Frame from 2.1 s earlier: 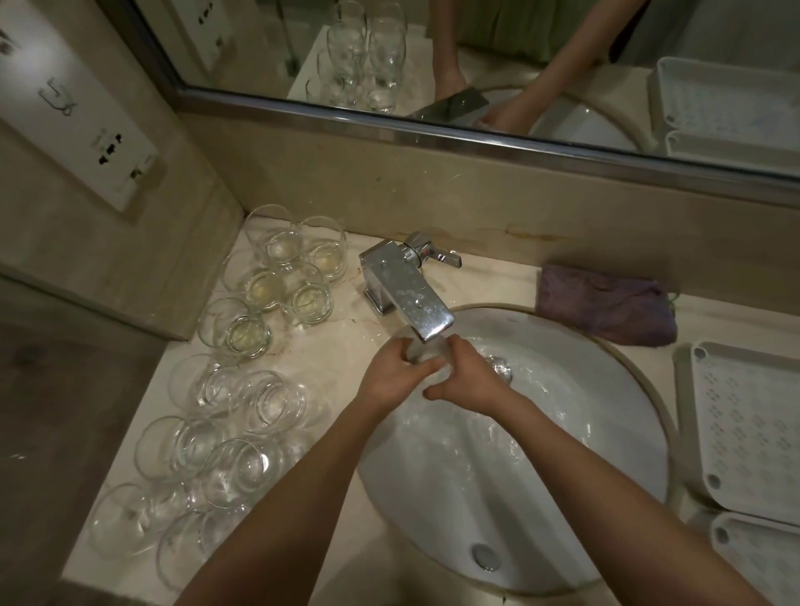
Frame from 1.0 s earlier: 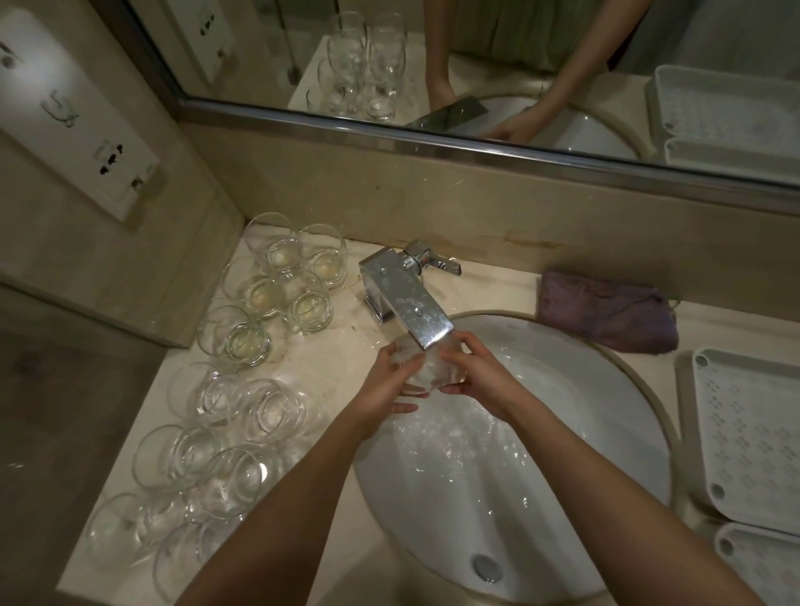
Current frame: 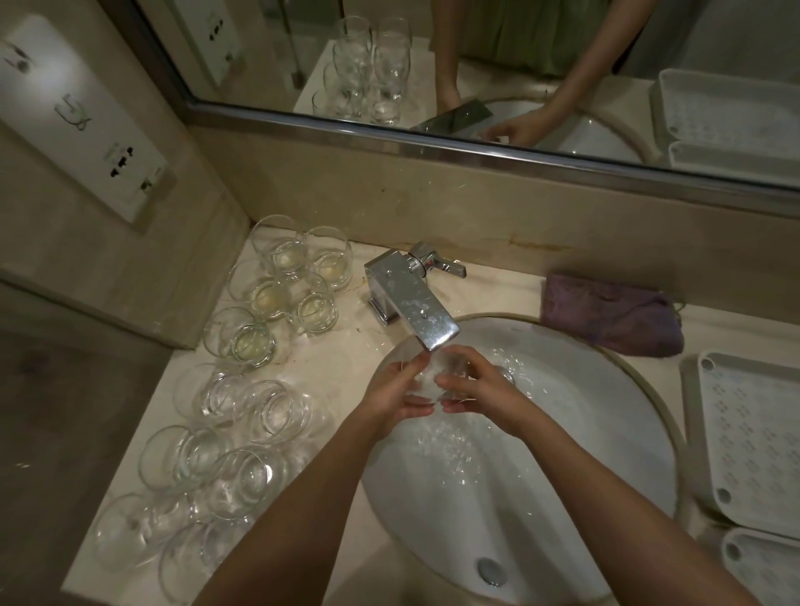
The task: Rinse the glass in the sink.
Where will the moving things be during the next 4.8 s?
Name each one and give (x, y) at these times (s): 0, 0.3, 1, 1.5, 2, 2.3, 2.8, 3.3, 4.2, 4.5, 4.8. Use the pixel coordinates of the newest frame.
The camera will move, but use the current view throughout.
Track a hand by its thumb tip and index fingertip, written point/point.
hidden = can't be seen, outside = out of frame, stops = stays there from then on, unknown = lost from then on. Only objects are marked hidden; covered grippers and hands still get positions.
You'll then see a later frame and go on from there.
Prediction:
clear drinking glass: (438, 376) (439, 379) (430, 382) (431, 379) (430, 379) (437, 376) (429, 374) (427, 377) (465, 382) (497, 378) (514, 352)
left hand: (431, 353)/(427, 358) (435, 384)/(425, 363) (424, 389)/(422, 356) (427, 385)/(422, 359) (429, 391)/(422, 355) (434, 403)/(432, 352) (424, 402)/(422, 355) (427, 411)/(417, 366) (455, 419)/(455, 361) (455, 435)/(451, 370) (466, 428)/(462, 355)
right hand: (433, 380)/(437, 354) (443, 382)/(448, 362) (419, 401)/(431, 356) (415, 399)/(435, 356) (415, 402)/(434, 352) (418, 403)/(445, 355) (411, 400)/(434, 352) (411, 407)/(431, 351) (464, 429)/(467, 348) (502, 415)/(476, 337) (551, 375)/(490, 325)

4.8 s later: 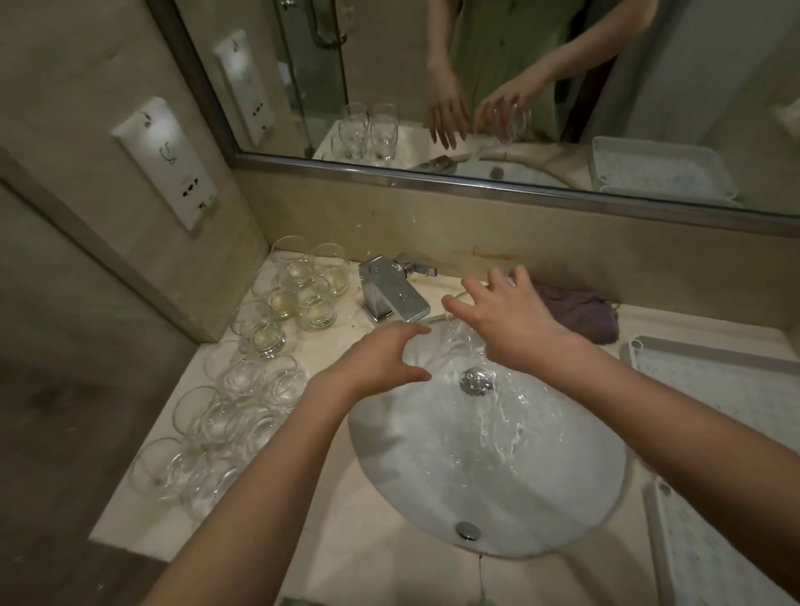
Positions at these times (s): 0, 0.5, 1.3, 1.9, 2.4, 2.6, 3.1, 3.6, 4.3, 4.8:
clear drinking glass: (468, 317) (405, 284) (301, 330) (293, 335) stops
clear drinking glass: (260, 331) (260, 331) (258, 322) (251, 317) (321, 305) (394, 369) (419, 371) (417, 367) stops
left hand: (431, 371)/(429, 322) (376, 346)/(372, 299) (274, 339)/(240, 292) (261, 330)/(242, 289) (327, 329)/(315, 261) (396, 396)/(388, 331) (406, 389)/(404, 345) (406, 378)/(406, 348) (409, 379)/(413, 341) (410, 381)/(410, 340)
right hand: (491, 325)/(445, 290) (387, 321)/(399, 246) (299, 353)/(281, 305) (289, 356)/(277, 302) (349, 340)/(353, 279) (380, 400)/(390, 336) (415, 397)/(418, 350) (416, 383)/(415, 341) (409, 386)/(420, 341) (412, 384)/(424, 340)

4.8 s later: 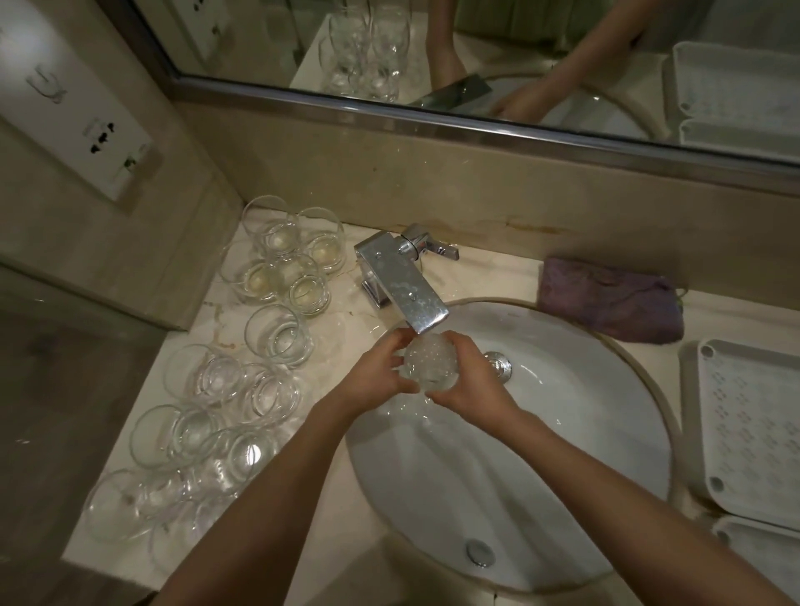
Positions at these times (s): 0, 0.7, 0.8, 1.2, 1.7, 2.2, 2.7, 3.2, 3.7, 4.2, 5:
left hand: (420, 392)/(422, 339) (423, 395)/(411, 345) (425, 389)/(416, 340) (427, 399)/(417, 342) (426, 348)/(420, 345) (415, 341)/(411, 344) (424, 346)/(417, 335) (417, 353)/(415, 347) (407, 363)/(407, 333) (436, 362)/(426, 344) (438, 350)/(414, 342)
right hand: (423, 393)/(438, 336) (424, 395)/(427, 333) (423, 389)/(434, 331) (419, 384)/(445, 347) (427, 361)/(447, 316) (427, 343)/(437, 334) (435, 347)/(440, 340) (419, 382)/(433, 329) (415, 368)/(433, 336) (445, 347)/(453, 313) (428, 382)/(434, 337)

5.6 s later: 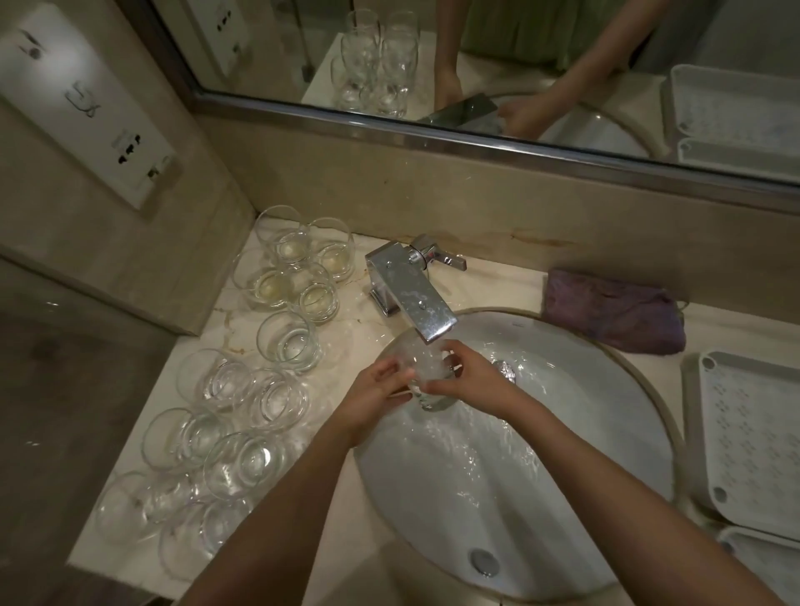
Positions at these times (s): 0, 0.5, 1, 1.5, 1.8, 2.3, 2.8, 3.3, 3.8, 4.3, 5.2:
left hand: (416, 376)/(418, 362) (417, 383)/(417, 357) (422, 387)/(416, 356) (426, 389)/(424, 357) (425, 401)/(411, 356) (433, 411)/(427, 360) (445, 397)/(422, 346) (440, 400)/(413, 350) (448, 363)/(441, 351) (419, 357)/(425, 357) (439, 407)/(428, 353)
right hand: (417, 385)/(429, 345) (418, 392)/(433, 346) (417, 397)/(435, 347) (419, 399)/(437, 352) (408, 401)/(427, 347) (418, 412)/(430, 350) (448, 400)/(442, 352) (450, 386)/(441, 344) (418, 393)/(431, 340) (440, 366)/(434, 367) (427, 408)/(434, 342)

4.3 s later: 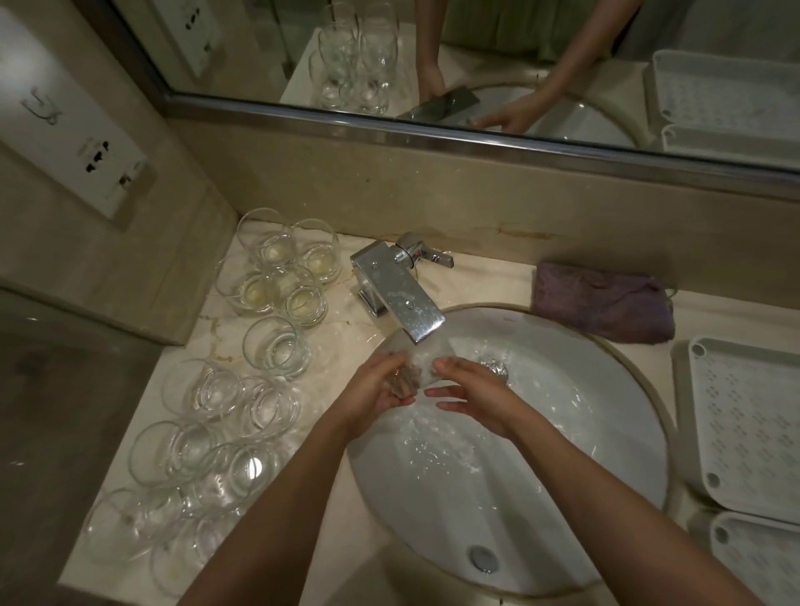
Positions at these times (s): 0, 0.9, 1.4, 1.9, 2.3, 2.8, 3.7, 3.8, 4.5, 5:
clear drinking glass: (420, 364) (425, 372) (414, 365) (426, 382) (423, 385) (392, 360) (198, 305) (207, 308) (222, 322) (219, 331)
clear drinking glass: (300, 299) (300, 299) (300, 299) (300, 299) (300, 299) (300, 299) (300, 299) (296, 288) (293, 274) (379, 411)
left hand: (410, 356)/(416, 357) (431, 407)/(418, 352) (438, 385)/(409, 339) (441, 413)/(420, 349) (408, 405)/(430, 350) (406, 416)/(386, 331) (216, 322)/(157, 285) (222, 324)/(166, 288) (230, 345)/(189, 299) (373, 427)/(375, 367)
right hand: (431, 365)/(426, 366) (419, 408)/(424, 341) (450, 393)/(448, 339) (481, 400)/(465, 360) (488, 419)/(469, 357) (460, 402)/(437, 330) (310, 322)/(267, 270) (305, 318)/(265, 266) (291, 309)/(274, 237) (366, 445)/(370, 365)

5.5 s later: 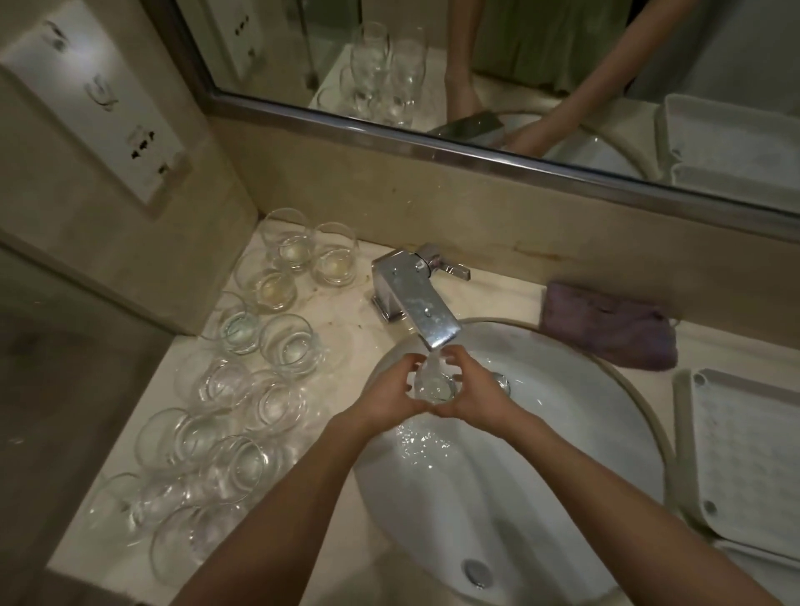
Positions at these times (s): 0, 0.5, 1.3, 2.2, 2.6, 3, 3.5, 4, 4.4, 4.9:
left hand: (437, 409)/(428, 364) (431, 399)/(427, 356) (425, 398)/(415, 359) (429, 407)/(416, 360) (422, 362)/(421, 370) (424, 375)/(416, 357) (418, 355)/(433, 366) (444, 369)/(436, 361) (441, 379)/(425, 354) (442, 381)/(423, 355)
right hand: (426, 412)/(437, 353) (428, 410)/(447, 364) (424, 401)/(435, 354) (435, 376)/(438, 370) (437, 390)/(459, 334) (433, 387)/(436, 358) (431, 387)/(438, 346) (418, 400)/(417, 369) (437, 363)/(436, 366) (450, 363)/(450, 341)

